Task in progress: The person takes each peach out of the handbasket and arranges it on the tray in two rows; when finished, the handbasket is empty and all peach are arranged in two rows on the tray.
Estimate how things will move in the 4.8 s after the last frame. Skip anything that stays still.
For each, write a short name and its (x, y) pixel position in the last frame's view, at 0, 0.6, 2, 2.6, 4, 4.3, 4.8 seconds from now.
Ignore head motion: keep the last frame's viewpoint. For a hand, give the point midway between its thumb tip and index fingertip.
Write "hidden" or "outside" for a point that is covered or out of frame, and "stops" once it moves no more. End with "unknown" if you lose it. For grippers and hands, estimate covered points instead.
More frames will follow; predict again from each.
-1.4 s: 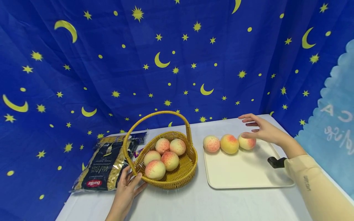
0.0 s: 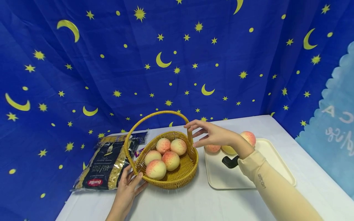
right hand: (187, 137) (170, 145) (149, 168) (152, 172) (152, 172) (153, 171) (157, 166)

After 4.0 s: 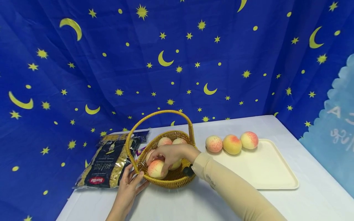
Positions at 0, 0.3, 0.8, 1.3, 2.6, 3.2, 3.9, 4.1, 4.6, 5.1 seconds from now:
pale yellow peach with pink blush: (157, 169) (158, 168) (162, 164) (171, 155) (229, 137) (262, 134) (274, 139) (274, 141) (270, 142) (269, 144)
right hand: (153, 172) (155, 171) (158, 166) (167, 155) (227, 135) (261, 132) (273, 137) (273, 138) (269, 139) (269, 139)

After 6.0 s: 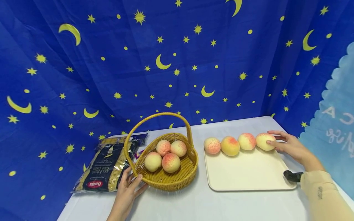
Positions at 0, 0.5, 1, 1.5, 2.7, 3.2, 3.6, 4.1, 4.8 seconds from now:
right hand: (267, 137) (268, 137) (267, 129) (247, 123) (187, 142) (172, 149) (168, 151) (165, 157) (165, 160)

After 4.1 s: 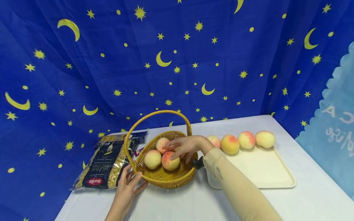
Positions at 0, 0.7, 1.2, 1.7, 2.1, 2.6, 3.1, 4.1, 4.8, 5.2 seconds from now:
red-topped peach: (170, 161) (169, 161) (169, 163) (169, 165) (170, 165) (170, 158) (171, 154) (197, 148) (212, 152) (216, 158)
right hand: (165, 155) (165, 158) (164, 161) (163, 164) (163, 165) (164, 159) (166, 154) (193, 148) (208, 151) (212, 157)

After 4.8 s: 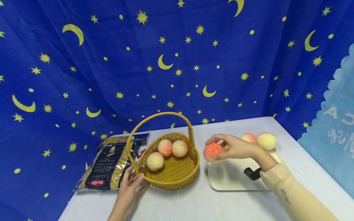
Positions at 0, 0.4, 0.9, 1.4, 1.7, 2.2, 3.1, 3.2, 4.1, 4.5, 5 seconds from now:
red-topped peach: (213, 153) (217, 159) (218, 163) (218, 164) (217, 165) (215, 165) (215, 162) stops
right hand: (210, 153) (213, 158) (215, 163) (215, 164) (215, 165) (213, 164) (210, 157) (208, 154) (170, 150) (159, 150) (153, 153)

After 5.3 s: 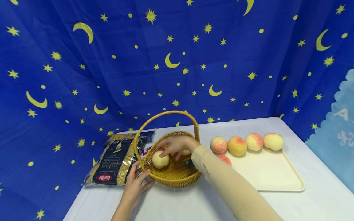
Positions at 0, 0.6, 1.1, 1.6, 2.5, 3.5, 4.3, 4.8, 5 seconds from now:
pale yellow peach: (160, 160) (160, 164) (161, 167) (162, 166) (167, 159) (177, 146) (203, 138) (223, 142) (229, 145)
right hand: (156, 152) (155, 159) (156, 164) (157, 164) (162, 158) (173, 145) (202, 137) (222, 141) (228, 144)

